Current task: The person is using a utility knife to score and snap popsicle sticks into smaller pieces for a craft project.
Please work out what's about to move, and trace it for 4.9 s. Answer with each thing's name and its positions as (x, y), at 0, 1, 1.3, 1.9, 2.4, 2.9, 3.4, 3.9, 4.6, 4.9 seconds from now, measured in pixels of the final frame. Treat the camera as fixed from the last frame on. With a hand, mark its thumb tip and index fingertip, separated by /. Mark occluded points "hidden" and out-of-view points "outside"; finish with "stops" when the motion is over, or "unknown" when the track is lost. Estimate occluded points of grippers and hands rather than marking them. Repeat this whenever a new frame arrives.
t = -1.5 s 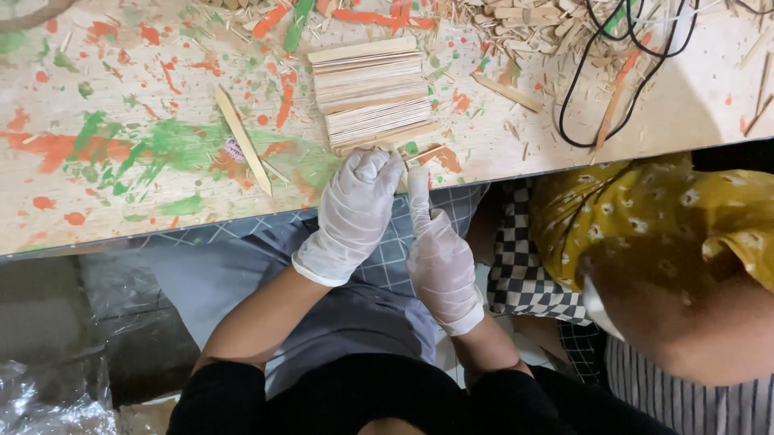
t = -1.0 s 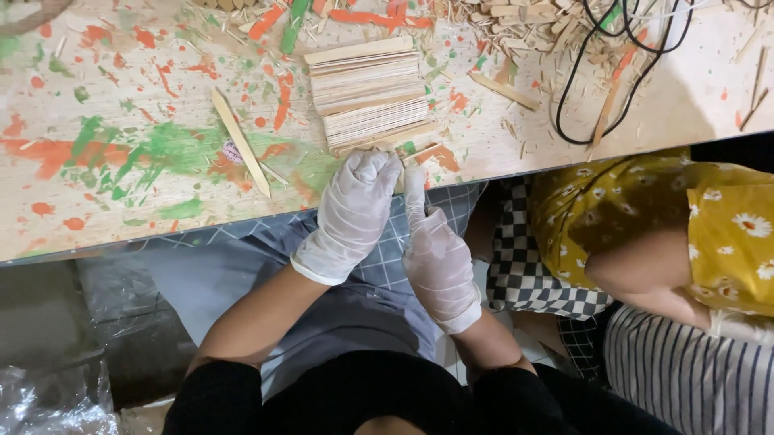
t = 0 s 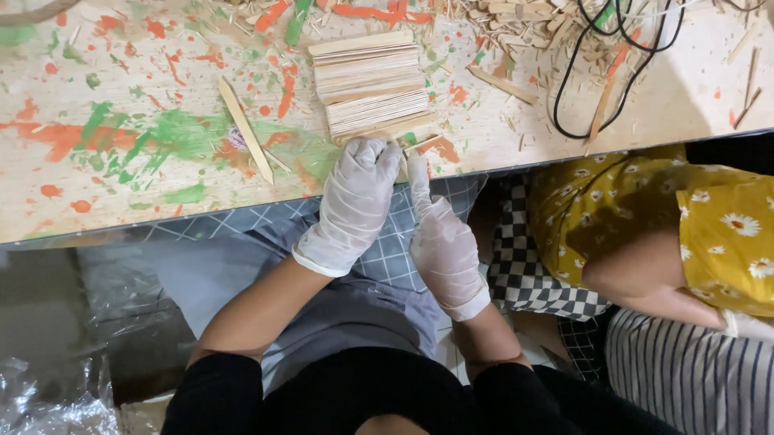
black utility knife: (409, 172) (410, 171) (411, 173) (483, 193) (485, 196) (481, 206) (427, 275) (498, 198) (493, 238) (497, 240)
wooden popsicle stick: (405, 149) (407, 147) (409, 150) (423, 170) (433, 206) (431, 202) (414, 219) (422, 227) (415, 204) (418, 211)
left hand: (395, 149)/(393, 148) (393, 152)/(395, 151) (391, 154)/(396, 151) (413, 174)/(401, 183) (415, 213)/(419, 209) (416, 214)/(419, 208) (408, 215)/(415, 201) (410, 236)/(418, 228) (397, 218)/(407, 213) (399, 218)/(410, 220)
right hand: (425, 229)/(417, 185) (416, 219)/(418, 157) (417, 220)/(417, 161) (454, 196)/(479, 160) (420, 209)/(438, 190) (416, 204)/(437, 195) (402, 246)/(413, 214) (463, 192)/(444, 207) (454, 207)/(449, 208) (460, 210)/(449, 225)

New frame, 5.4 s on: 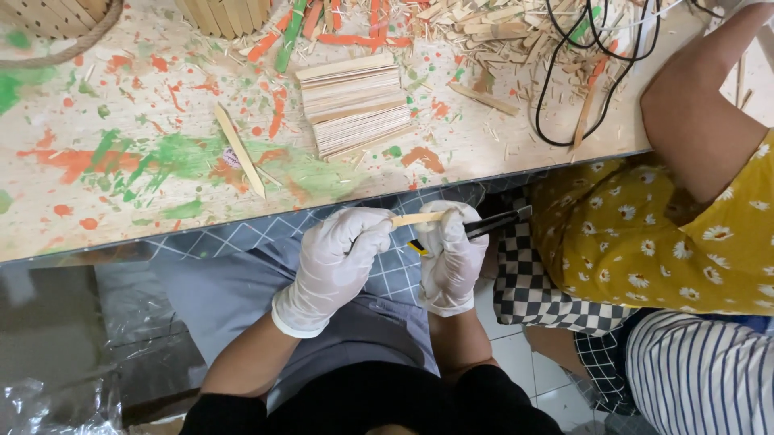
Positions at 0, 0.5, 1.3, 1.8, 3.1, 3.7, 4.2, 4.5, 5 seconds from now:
black utility knife: (481, 226) (483, 219) (450, 210) (413, 205) (415, 215) (413, 203) (408, 205) (414, 201) (476, 193)
wooden popsicle stick: (400, 220) (401, 226) (397, 220) (388, 200) (399, 182) (398, 177) (398, 175) (397, 175) (418, 207)
left hand: (383, 224)/(391, 227) (394, 229)/(395, 236) (393, 235)/(405, 229) (388, 209)/(387, 203) (380, 201)/(372, 211) (384, 191)/(373, 199) (375, 193)/(372, 193) (376, 191)/(372, 191) (403, 220)/(394, 199)
right hand: (454, 207)/(433, 209) (459, 200)/(449, 208) (431, 204)/(411, 205) (418, 214)/(405, 194) (414, 218)/(400, 212) (418, 215)/(400, 211) (412, 215)/(395, 212) (423, 211)/(405, 205) (439, 197)/(433, 196)

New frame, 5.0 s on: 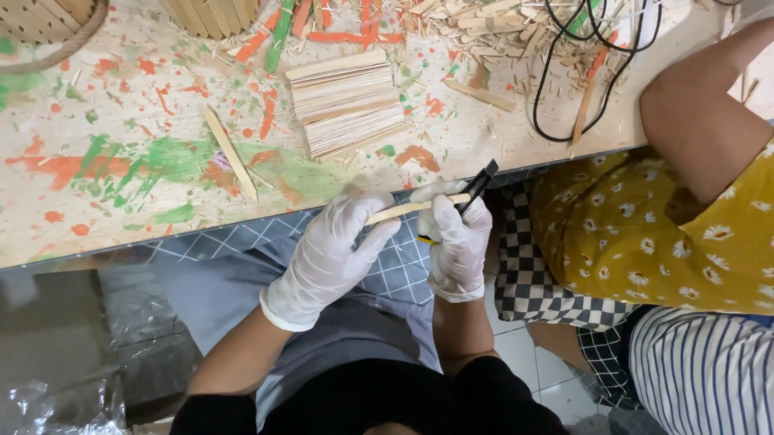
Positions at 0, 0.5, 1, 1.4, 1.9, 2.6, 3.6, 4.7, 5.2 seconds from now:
black utility knife: (473, 191) (466, 192) (471, 199) (500, 195) (461, 201) (404, 191) (399, 182) (392, 169) (392, 172)
wooden popsicle stick: (414, 207) (411, 225) (415, 237) (423, 203) (374, 174) (381, 156) (385, 151) stops
left hand: (398, 220)/(389, 199) (386, 229)/(396, 231) (393, 242)/(397, 261) (388, 218)/(398, 207) (380, 188)/(385, 182) (371, 163)/(365, 167) (375, 153)/(368, 174) (376, 154)/(380, 147) (383, 149)/(381, 158)
right hand: (435, 196)/(429, 195) (432, 209)/(422, 219) (438, 221)/(432, 229) (488, 211)/(459, 178) (444, 208)/(439, 177) (396, 202)/(394, 171) (400, 205)/(396, 176) (396, 214)/(400, 159) (400, 224)/(396, 165)

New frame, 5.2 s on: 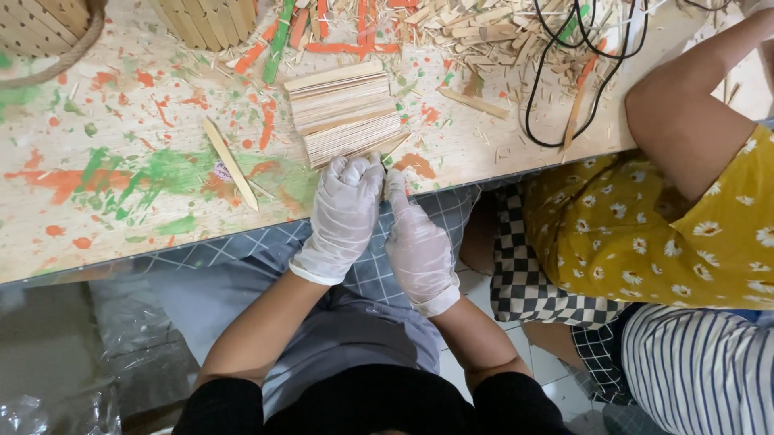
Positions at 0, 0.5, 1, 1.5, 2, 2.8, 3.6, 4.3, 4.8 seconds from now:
black utility knife: (387, 181) (389, 177) (430, 196) (447, 203) (458, 206) (442, 218) (433, 229) (440, 236) (423, 258)
wooden popsicle stick: (381, 161) (358, 170) (393, 212) (392, 233) (396, 240) (401, 248) (392, 238) (400, 267) (392, 251)
full-length popsicle stick: hidden (378, 146) (368, 162) stops
left hand: (378, 160)/(377, 169) (373, 166)/(370, 157) (401, 220)/(381, 176) (394, 247)/(394, 243) (379, 256)/(389, 255) (390, 262)/(396, 263) (386, 253)/(380, 266) (396, 274)/(398, 284) (386, 260)/(393, 271)
right hand: (396, 232)/(391, 174) (395, 211)/(393, 175) (408, 210)/(407, 193) (412, 217)/(411, 214) (424, 213)/(423, 212) (403, 222)/(403, 218) (388, 234)/(396, 217) (399, 249)/(398, 241) (406, 263)/(401, 248)

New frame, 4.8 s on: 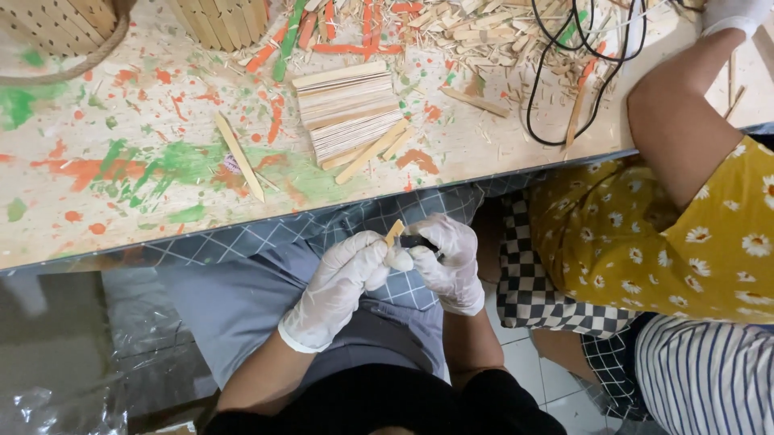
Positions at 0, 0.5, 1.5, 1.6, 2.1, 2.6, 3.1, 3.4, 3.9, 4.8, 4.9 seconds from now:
black utility knife: (423, 244) (409, 240) (398, 250) (396, 250) (398, 234) (387, 245) (401, 247) (398, 236) (397, 247) (419, 212) (422, 214)
wooden popsicle stick: (393, 234) (376, 235) (361, 246) (362, 246) (373, 253) (352, 244) (356, 252) (380, 271) (362, 245) (350, 243) (331, 230)
left hand: (387, 243)/(393, 254) (387, 270)/(393, 283) (353, 258)/(368, 247) (353, 259)/(368, 249) (364, 271)/(383, 275) (347, 256)/(365, 259) (351, 264)/(367, 269) (372, 284)/(390, 296) (352, 256)/(362, 234) (355, 253)/(348, 240) (293, 217)/(288, 208)
right hand: (406, 247)/(402, 236) (401, 232)/(401, 230) (384, 252)/(382, 243) (385, 253)/(384, 243) (386, 227)/(389, 228) (377, 249)/(376, 241) (394, 255)/(385, 243) (390, 242)/(388, 232) (389, 255)/(385, 243) (412, 216)/(405, 214) (415, 216)/(408, 218)

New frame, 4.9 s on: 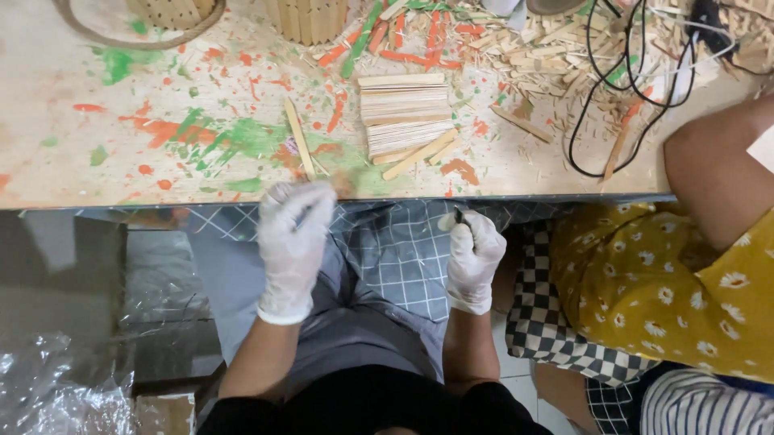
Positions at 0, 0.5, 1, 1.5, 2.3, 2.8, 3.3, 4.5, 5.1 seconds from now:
black utility knife: (461, 220) (477, 222) (494, 224) (499, 227) (500, 227) (471, 229) (435, 239) (431, 233) (430, 234)
wooden popsicle stick: (375, 220) (294, 148) stops
short popsicle stick piece: (443, 152) (443, 152) (443, 152) (453, 144) (446, 185) (441, 219) (414, 210) (409, 220) (406, 221)
full-length popsicle stick: (420, 155) (420, 155) (424, 149) (431, 141) (427, 144) stops
left hand: (341, 203)/(337, 194) (268, 141)/(262, 140) (406, 168)/(395, 157) (438, 152)/(436, 151) (436, 148)/(440, 153) (437, 221)/(435, 217) (430, 217)/(427, 203) (395, 223)/(408, 229) (392, 230)/(406, 233)
right hand: (455, 220)/(446, 223) (470, 223)/(455, 231) (490, 229)/(470, 232) (495, 229)/(473, 232) (496, 231)/(473, 232) (465, 230)/(450, 230) (426, 239)/(425, 239) (425, 233)/(422, 232) (422, 233)/(423, 232)

